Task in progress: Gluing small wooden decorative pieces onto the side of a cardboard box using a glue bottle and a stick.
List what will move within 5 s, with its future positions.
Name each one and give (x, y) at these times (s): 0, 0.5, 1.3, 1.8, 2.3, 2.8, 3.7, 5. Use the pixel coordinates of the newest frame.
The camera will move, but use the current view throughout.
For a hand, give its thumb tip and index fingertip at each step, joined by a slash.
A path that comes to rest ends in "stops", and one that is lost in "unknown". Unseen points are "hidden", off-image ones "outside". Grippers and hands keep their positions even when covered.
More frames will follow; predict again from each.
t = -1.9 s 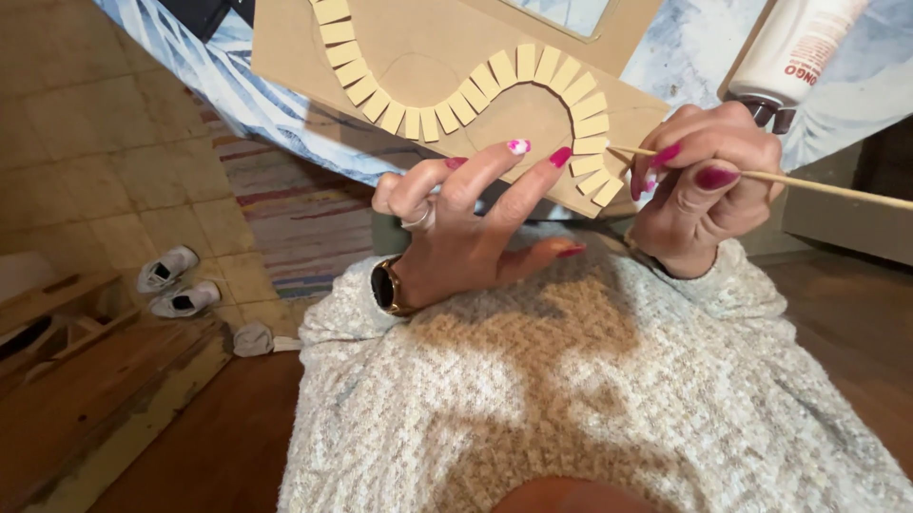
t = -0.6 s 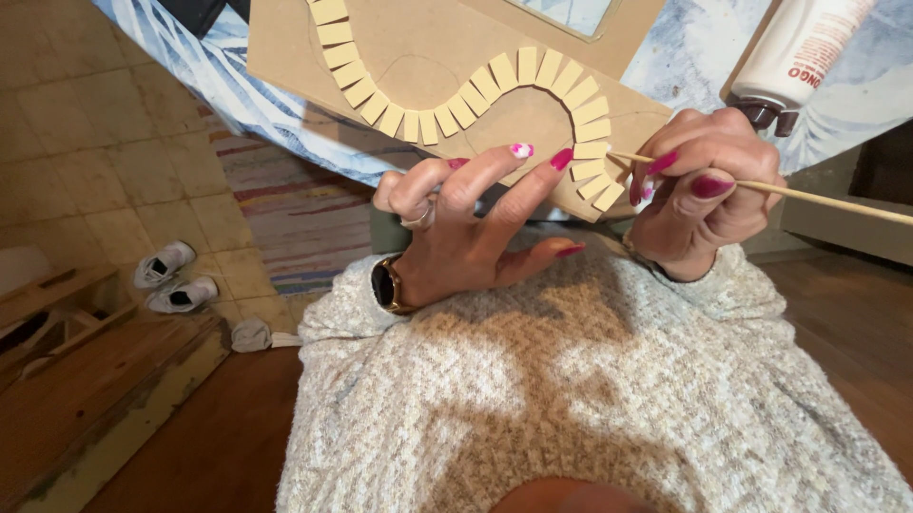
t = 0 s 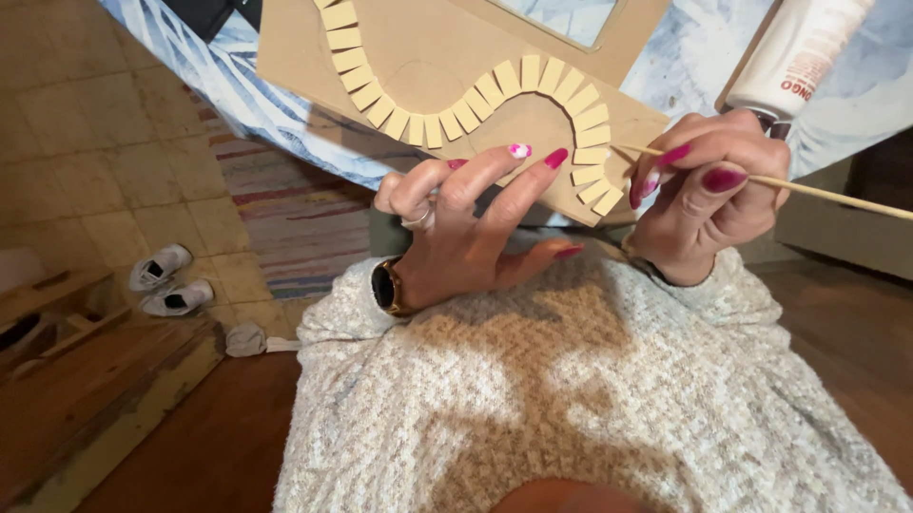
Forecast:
thin wooden stick: (776, 182) (764, 177) (764, 180) (763, 176) (772, 191) (824, 138) (822, 168) (772, 183)
left hand: (568, 244)/(546, 166) (560, 255)/(538, 162) (563, 256)/(543, 163) (565, 253)/(543, 163) (545, 252)/(551, 187) (474, 333)/(444, 295) (493, 258)/(502, 262) (548, 257)/(551, 181)
right hand: (729, 184)/(696, 147) (706, 171)/(679, 140) (703, 171)/(679, 146) (702, 169)/(679, 144) (719, 204)/(696, 161) (862, 167)/(799, 142) (791, 184)/(760, 153) (720, 196)/(690, 165)

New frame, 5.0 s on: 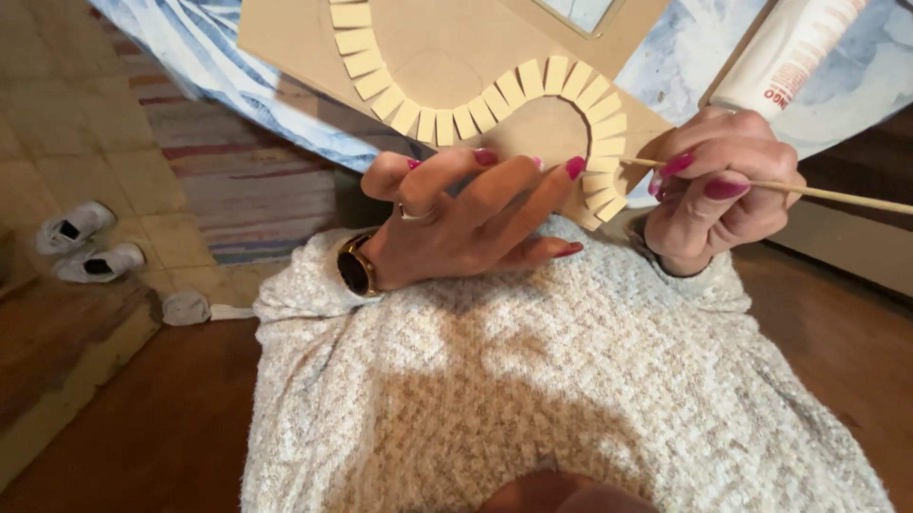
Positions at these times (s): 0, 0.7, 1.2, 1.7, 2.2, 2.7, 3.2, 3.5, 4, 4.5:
thin wooden stick: (785, 187) (772, 196) (771, 196) (799, 202) (796, 208) (795, 209) (815, 195) (794, 198) (762, 153) (768, 192)
left hand: (551, 246)/(561, 165) (548, 230)/(551, 179) (543, 223)/(551, 182) (555, 225)/(568, 175) (552, 228)/(562, 178) (554, 234)/(559, 177) (550, 225)/(563, 173) (544, 236)/(546, 213) (340, 187)/(231, 93) (316, 45)/outside
right hand: (734, 196)/(701, 161) (703, 193)/(676, 158) (706, 195)/(681, 159) (736, 209)/(708, 167) (725, 194)/(692, 167) (723, 198)/(690, 169) (740, 195)/(711, 158) (727, 195)/(707, 166) (782, 159)/(743, 125) (753, 195)/(720, 160)

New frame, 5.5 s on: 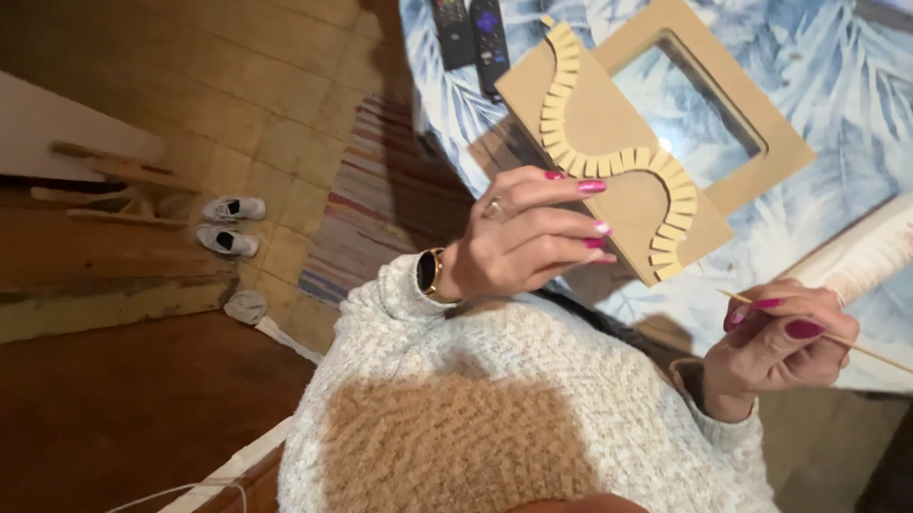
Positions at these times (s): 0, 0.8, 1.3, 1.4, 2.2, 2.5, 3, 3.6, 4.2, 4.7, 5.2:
thin wooden stick: (825, 335) (811, 329) (824, 340) (828, 333) (855, 339) (842, 333) (827, 341) (830, 336) (827, 340) (834, 353) (826, 346)
left hand: (606, 258)/(594, 241) (487, 205)/(453, 239) (533, 316)/(521, 267) (588, 314)/(588, 264) (666, 342)/(682, 278) (655, 334)/(675, 272) (656, 336)/(676, 273) (656, 327)/(676, 272) (655, 327)/(676, 273) (518, 398)/(529, 344) (627, 353)/(659, 272)
right hand: (805, 324)/(791, 300) (794, 321)/(787, 312) (796, 332)/(782, 307) (792, 314)/(788, 297) (822, 321)/(788, 308) (818, 316)/(793, 299) (794, 320)/(770, 306) (801, 313)/(778, 297) (793, 320)/(773, 302) (804, 344)/(792, 326) (799, 339)/(779, 319)

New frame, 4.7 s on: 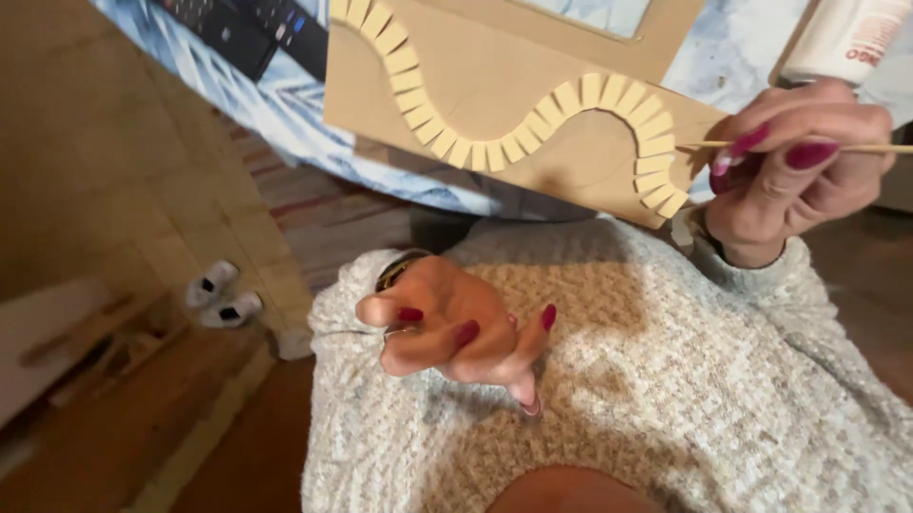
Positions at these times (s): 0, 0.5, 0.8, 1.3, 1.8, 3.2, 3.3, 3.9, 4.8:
thin wooden stick: (842, 148) (828, 148) (820, 139) (818, 142) (824, 138) (817, 139) stops
left hand: (530, 388)/(507, 334) (602, 319)/(588, 201) (627, 273)/(609, 164) (633, 271)/(621, 159) (629, 271)/(612, 162) (630, 273)/(604, 163) (631, 272)/(602, 163) stops
right hand: (801, 158)/(778, 135) (792, 160)/(759, 137) (777, 137)/(740, 117) (770, 132)/(738, 126) (769, 127)/(737, 125) (765, 126)/(731, 117) (755, 127)/(723, 118) stops

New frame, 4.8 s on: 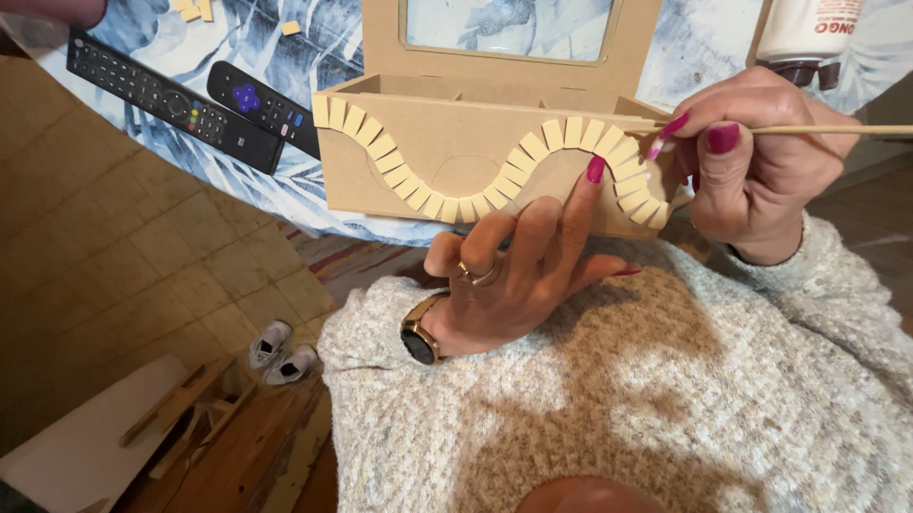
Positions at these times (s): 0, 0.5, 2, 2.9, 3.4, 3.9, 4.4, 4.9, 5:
thin wooden stick: (782, 130) (783, 128) (759, 104) (757, 103) (756, 101) (744, 86) stops
left hand: (635, 273)/(584, 176) (636, 271)/(585, 175) (623, 269)/(568, 176) (621, 263)/(570, 178) (617, 263)/(567, 174) (615, 255)/(557, 163) stops
right hand: (721, 130)/(692, 118) (724, 132)/(693, 116) (694, 110)/(660, 109) (681, 109)/(658, 106) (686, 108)/(658, 107) (661, 91)/(640, 90) (665, 96)/(643, 96) (666, 102)/(646, 100) (664, 101)/(645, 106)

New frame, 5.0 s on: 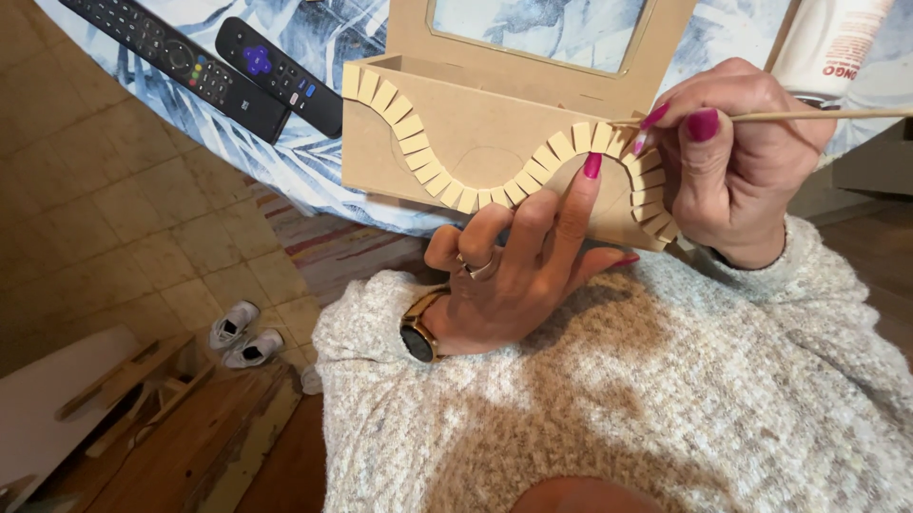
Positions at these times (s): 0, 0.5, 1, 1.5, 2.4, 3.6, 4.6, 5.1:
thin wooden stick: (770, 115) (750, 110) (738, 112) (739, 116) (782, 96) (714, 133) (656, 91) (664, 82)
tan box with windowed lid: (509, 118) (509, 118) (509, 118) (509, 118) (509, 118) (441, 29) outside (470, 32)
left hand: (635, 263)/(587, 162) (623, 264)/(572, 170) (618, 261)/(567, 166) (618, 262)/(568, 168) (612, 282)/(567, 175) (299, 168)/(244, 84) (350, 91)/(319, 34) (361, 84)/(328, 52)
right hand: (697, 115)/(673, 119) (655, 112)/(636, 107) (642, 104)/(629, 107) (641, 114)/(630, 114) (712, 92)/(680, 93) (572, 103)/outside (575, 57)/outside (601, 35)/outside

